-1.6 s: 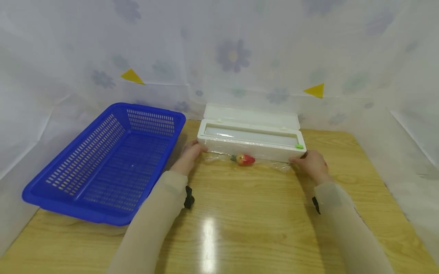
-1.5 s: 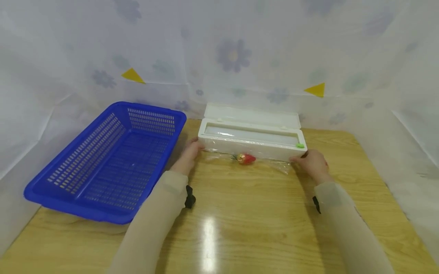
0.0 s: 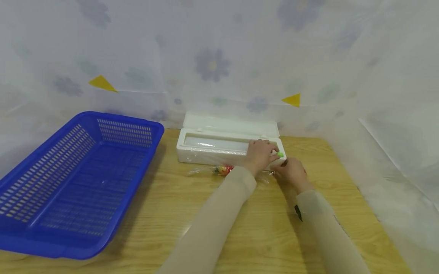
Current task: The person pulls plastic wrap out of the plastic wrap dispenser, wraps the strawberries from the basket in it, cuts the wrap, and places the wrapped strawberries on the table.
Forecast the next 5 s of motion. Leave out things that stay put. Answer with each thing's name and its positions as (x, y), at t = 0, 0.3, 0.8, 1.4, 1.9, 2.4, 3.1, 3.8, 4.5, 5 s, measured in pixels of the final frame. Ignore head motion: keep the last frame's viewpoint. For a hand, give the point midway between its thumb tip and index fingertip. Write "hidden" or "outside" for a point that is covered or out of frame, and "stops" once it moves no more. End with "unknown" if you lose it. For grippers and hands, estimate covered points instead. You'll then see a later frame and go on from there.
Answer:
green sliding cutter: (281, 154) (281, 154) (280, 154) (268, 154) (261, 152) (252, 151) (241, 150) (234, 149) (225, 149) (219, 148)
left hand: (281, 155) (282, 155) (281, 154) (270, 153) (263, 152) (254, 151) (243, 150) (236, 149) (226, 149) (221, 148)

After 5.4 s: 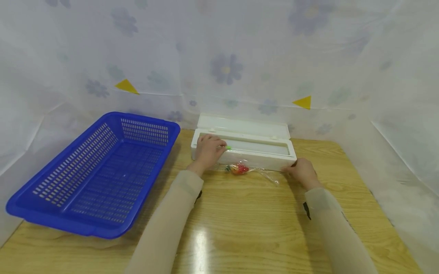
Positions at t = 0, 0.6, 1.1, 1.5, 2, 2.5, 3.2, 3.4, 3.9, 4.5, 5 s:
green sliding cutter: (228, 148) (223, 147) (220, 146) (218, 146) (210, 144) (205, 144) (202, 144) (201, 144) (198, 144) stops
left hand: (229, 147) (223, 147) (220, 146) (218, 146) (209, 145) (205, 143) (201, 144) (201, 143) (202, 142) (196, 139) (210, 159)

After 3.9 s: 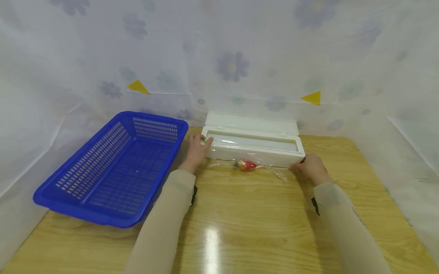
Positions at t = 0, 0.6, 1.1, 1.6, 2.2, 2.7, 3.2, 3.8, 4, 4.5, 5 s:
red strawberry in clear plastic wrap: (248, 165) (248, 165) (248, 166) (248, 174) (248, 174) (242, 170) (245, 172) (242, 169) (240, 166) (245, 166) (246, 163)
left hand: (210, 139) (204, 136) (218, 156) (216, 170) (250, 174) (242, 168) (245, 171) (241, 164) (236, 163) (240, 164) (242, 159)
right hand: (296, 167) (297, 166) (298, 161) (298, 174) (296, 177) (305, 177) (259, 176) (263, 178) (267, 177) (258, 170) (261, 172)

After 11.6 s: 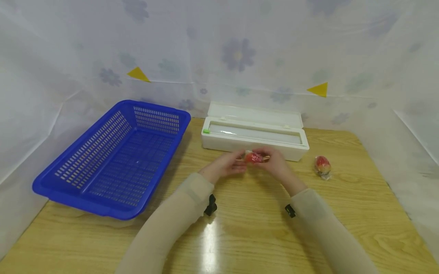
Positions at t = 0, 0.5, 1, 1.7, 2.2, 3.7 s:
red strawberry in clear plastic wrap: (253, 158) (247, 162) (248, 163) (251, 162) (254, 169) hidden

